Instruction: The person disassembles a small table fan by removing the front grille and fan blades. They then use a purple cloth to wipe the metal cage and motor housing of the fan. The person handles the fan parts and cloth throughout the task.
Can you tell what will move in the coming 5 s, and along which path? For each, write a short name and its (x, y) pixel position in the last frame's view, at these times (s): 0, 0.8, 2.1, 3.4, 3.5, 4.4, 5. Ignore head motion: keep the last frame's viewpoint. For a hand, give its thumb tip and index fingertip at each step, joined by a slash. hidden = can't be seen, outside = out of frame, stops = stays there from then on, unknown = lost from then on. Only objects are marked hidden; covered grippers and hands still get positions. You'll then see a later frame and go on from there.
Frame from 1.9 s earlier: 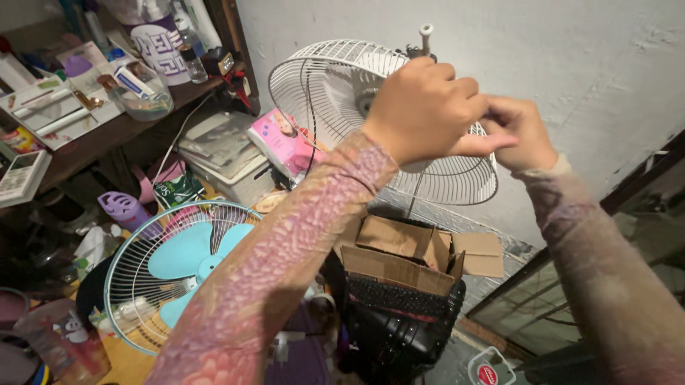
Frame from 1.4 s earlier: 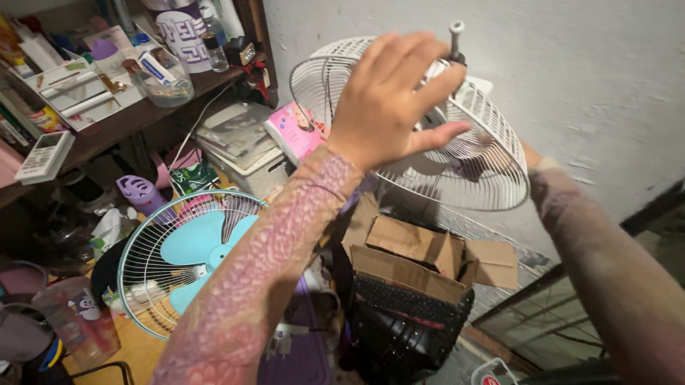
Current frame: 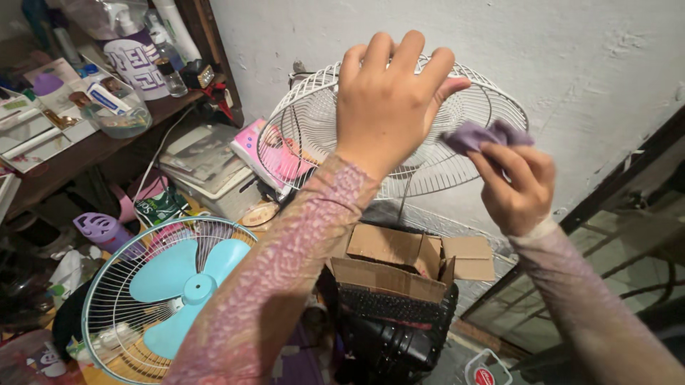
white fan with wire cage: (396, 128) (392, 127) (376, 130) (363, 127) (361, 126) (372, 125) (369, 132)
purple cloth: (487, 137) (466, 115) (385, 182) (339, 189) (346, 183) (340, 146) (308, 185)
left hand: (469, 78)/(440, 63) (411, 74)/(422, 38) (282, 161)/(299, 113) (289, 158)/(304, 118) (286, 159)/(303, 117) (281, 166)/(283, 129) (265, 169)/(282, 130)
right hand: (486, 155)/(475, 149) (469, 134)/(460, 120) (400, 198)/(384, 182) (350, 199)/(341, 186) (362, 193)/(356, 174) (342, 169)/(337, 151) (302, 205)/(299, 189)

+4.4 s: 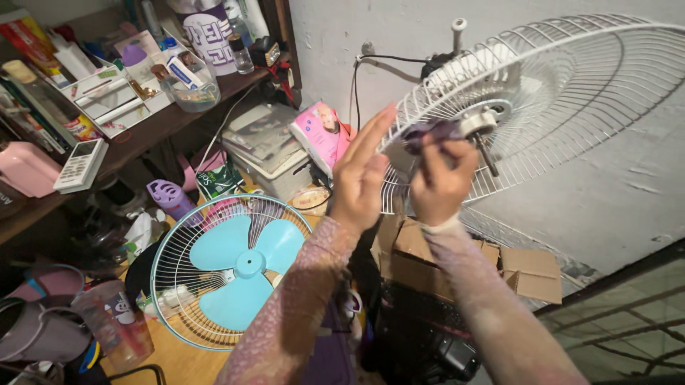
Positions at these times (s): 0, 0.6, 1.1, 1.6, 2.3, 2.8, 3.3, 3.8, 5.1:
white fan with wire cage: (499, 113) (498, 121) (493, 122) (500, 120) (509, 127) (528, 129) (521, 134) (524, 145) (530, 133)
purple cloth: (430, 136) (388, 174) (391, 158) (429, 127) (407, 165) (445, 116) (430, 118) (493, 106) (505, 80)
left hand: (384, 151)/(389, 111) (373, 152)/(390, 112) (368, 152)/(388, 115) (368, 155)/(389, 116) (387, 159)/(405, 116) (408, 130)/(431, 96) (404, 128)/(424, 92) (461, 93)/(477, 69) (532, 39)/(531, 25)
right hand: (427, 160)/(428, 140) (379, 194)/(378, 177) (381, 184)/(382, 172) (424, 147)/(436, 121) (397, 185)/(394, 161) (423, 138)/(434, 120) (431, 133)/(423, 104) (462, 112)/(475, 93) (493, 117)/(483, 108)

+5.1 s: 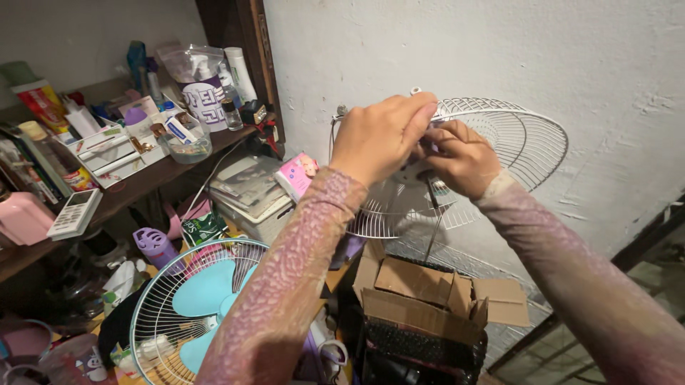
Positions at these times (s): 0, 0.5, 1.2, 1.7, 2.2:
purple cloth: (433, 133) (450, 121) (471, 141) (475, 125) (512, 174)
left hand: (431, 109)/(433, 100) (433, 116)/(432, 109) (457, 120)/(449, 103) (460, 117)/(443, 105) (450, 120)/(437, 104)
right hand: (429, 158)/(420, 152) (438, 123)/(447, 117) (456, 149)/(477, 132) (467, 112)/(464, 106) (517, 165)/(508, 160)

